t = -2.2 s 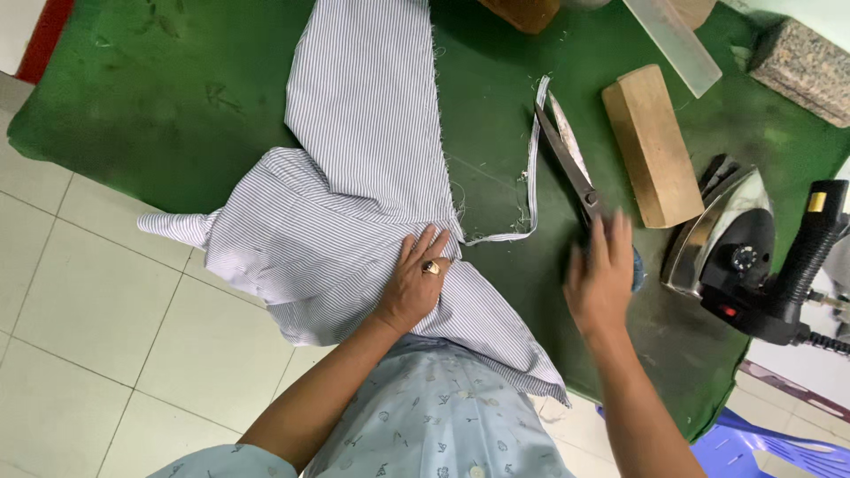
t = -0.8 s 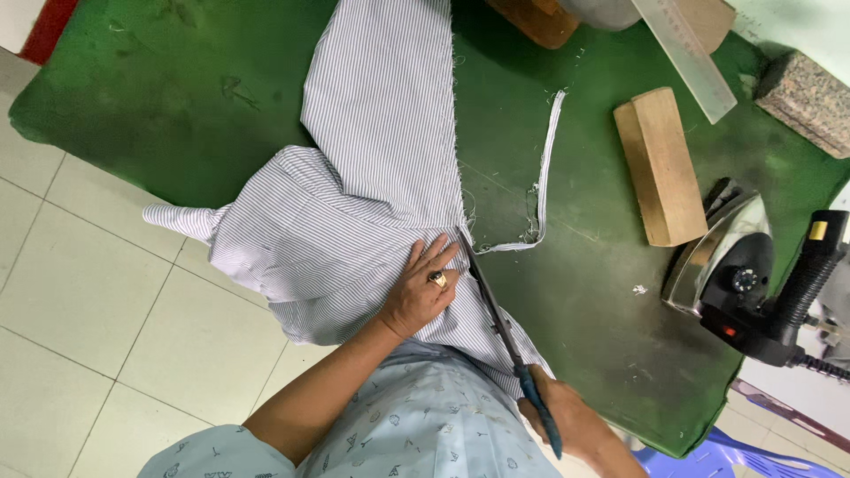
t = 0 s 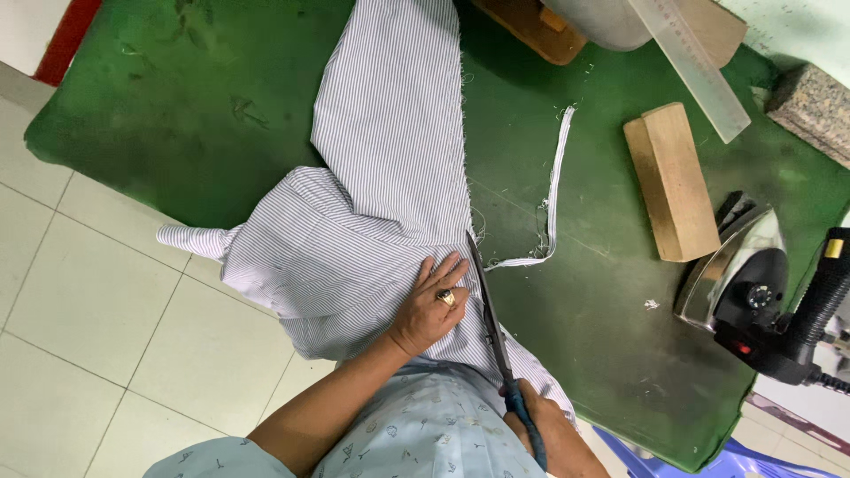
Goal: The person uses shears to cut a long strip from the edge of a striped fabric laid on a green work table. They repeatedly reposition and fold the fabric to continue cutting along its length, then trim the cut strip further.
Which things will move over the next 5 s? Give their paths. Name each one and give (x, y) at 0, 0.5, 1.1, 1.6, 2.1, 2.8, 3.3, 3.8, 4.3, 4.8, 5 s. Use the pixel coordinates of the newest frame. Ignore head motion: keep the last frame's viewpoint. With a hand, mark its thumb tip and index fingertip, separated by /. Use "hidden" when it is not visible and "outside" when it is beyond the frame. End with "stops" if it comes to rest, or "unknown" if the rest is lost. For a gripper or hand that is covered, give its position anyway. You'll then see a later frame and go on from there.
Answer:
large tailor's shears with blue handles: (497, 337) (489, 328) (485, 328) (485, 328) (485, 314) (479, 293) (476, 279) (470, 266) (464, 242) (459, 225) (459, 225)
striped shirt: (382, 232) (378, 214) (386, 192) (386, 183) (385, 184) (383, 179) (384, 170) (385, 167) stops
left hand: (464, 295)/(460, 301) (455, 250)/(445, 260) (435, 211)/(461, 184) (436, 214)/(461, 183) (436, 212)/(456, 175) (436, 211)/(453, 164) (435, 158)/(451, 119) (434, 158)/(451, 117) (434, 157)/(449, 114) stops
right hand: (506, 412)/(498, 397) (494, 402)/(496, 397) (487, 404)/(481, 389) (477, 398)/(479, 388) (485, 389)/(493, 373) (475, 367)/(488, 363) (471, 352)/(484, 341) (459, 334)/(478, 332) (455, 307)/(467, 306) (452, 295)/(455, 293) (446, 288)/(460, 286)

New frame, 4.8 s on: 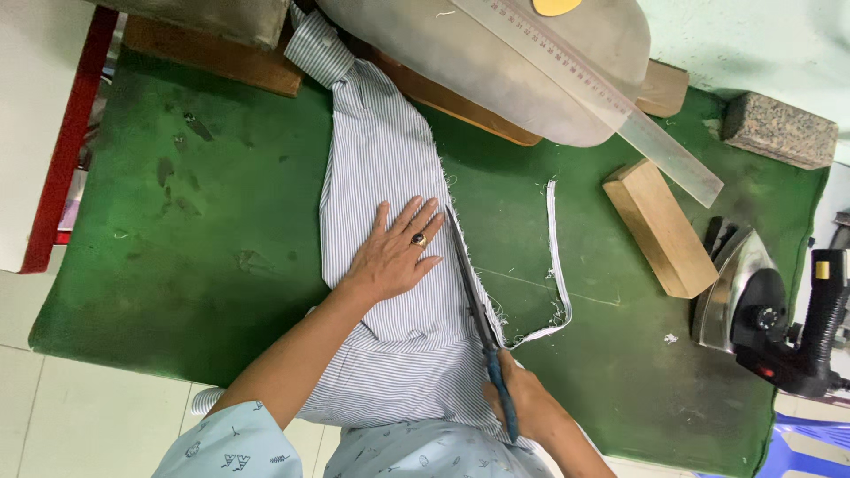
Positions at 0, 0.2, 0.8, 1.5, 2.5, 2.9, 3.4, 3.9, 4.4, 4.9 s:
large tailor's shears with blue handles: (479, 316) (478, 311) (498, 356) (498, 357) (477, 331) (468, 315) (562, 325) (606, 285) stops
striped shirt: (396, 285) (395, 284) (398, 329) (403, 332) (398, 329) (398, 329) (407, 338) (418, 357) (413, 344) (418, 355)
left hand: (440, 259)/(442, 214) (441, 259)/(442, 213) (462, 329)/(441, 281) (411, 261)/(418, 224) (410, 260)/(410, 218) (410, 259)/(407, 213) (416, 270)/(406, 224) (415, 252)/(405, 225) (357, 248)/(355, 256) (387, 275)/(366, 227)
right hand: (491, 387)/(493, 383) (481, 376)/(494, 371) (534, 430)/(535, 418) (524, 422)/(531, 414) (495, 395)/(504, 383) (485, 376)/(497, 366) (569, 386)/(582, 372) (614, 365)/(619, 328) (417, 231)/(411, 219) (403, 246)/(402, 243)

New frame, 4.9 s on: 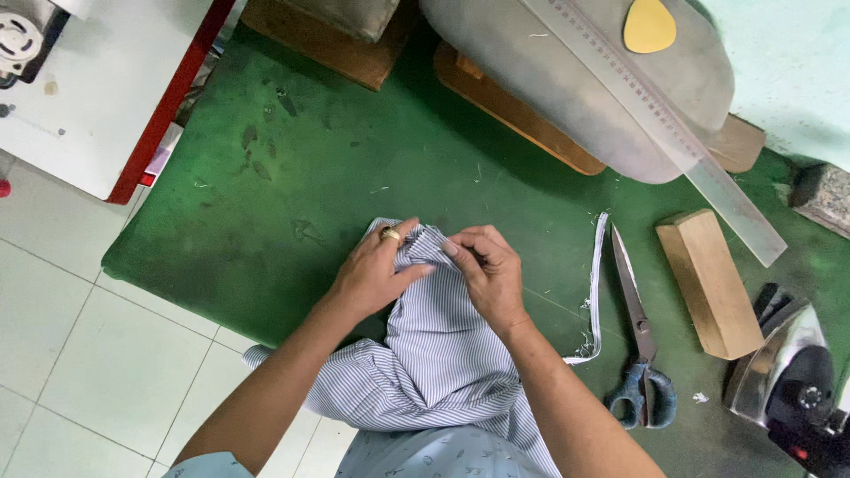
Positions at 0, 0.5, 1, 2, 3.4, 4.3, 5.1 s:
large tailor's shears with blue handles: (641, 329) (641, 329) (641, 329) (641, 329) (641, 329) (615, 375) (497, 343)
striped shirt: (438, 352) (443, 343) (430, 343) (433, 340) (432, 321) (440, 346) (429, 337)
long thin strip of striped fabric: (595, 319) (595, 319) (595, 319) (523, 337) (560, 301) stops
left hand: (424, 270)/(414, 221) (417, 211)/(414, 203) (377, 171)/(375, 171) (447, 246)/(457, 227) (457, 169)/(460, 162) (472, 277)/(466, 276) (469, 283)/(465, 286)
right hand: (446, 245)/(445, 242) (472, 278)/(484, 264) (447, 303)/(452, 308) (506, 285)/(516, 279) (503, 270)/(513, 237) (606, 426)/(601, 429) (499, 403)/(507, 396)

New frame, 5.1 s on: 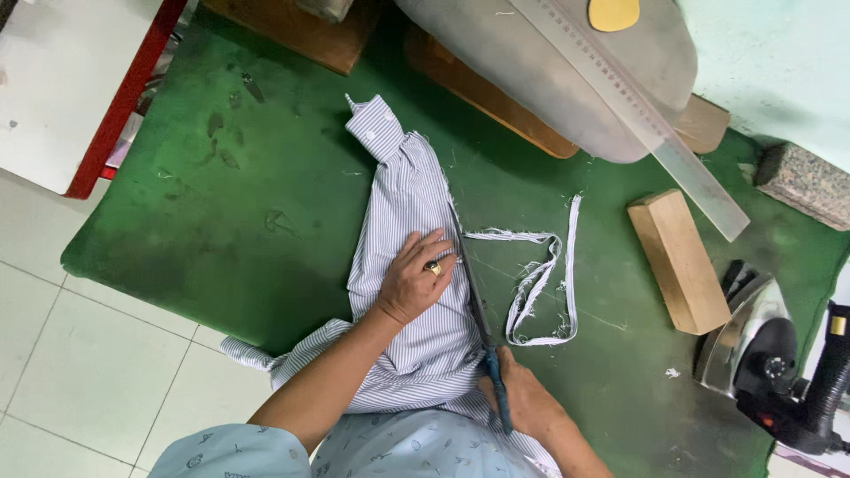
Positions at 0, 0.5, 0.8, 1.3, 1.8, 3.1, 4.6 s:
large tailor's shears with blue handles: (482, 321) (481, 306) (474, 295) (467, 271) (465, 257) (492, 226) (634, 320)
striped shirt: (414, 319) (414, 321) (415, 319) (411, 321) (411, 322) (408, 301) (420, 312)
left hand: (453, 263)/(448, 267) (452, 262)/(451, 263) (451, 264)/(450, 264) (447, 266)/(449, 264) (448, 266)/(449, 262) (421, 172)/(406, 151) (376, 186)/(383, 164)
right hand: (486, 382)/(493, 374) (482, 364)/(498, 365) (485, 356)/(482, 353) (477, 331)/(487, 331) (471, 317)/(480, 305) (523, 283)/(525, 270) (609, 364)/(641, 361)

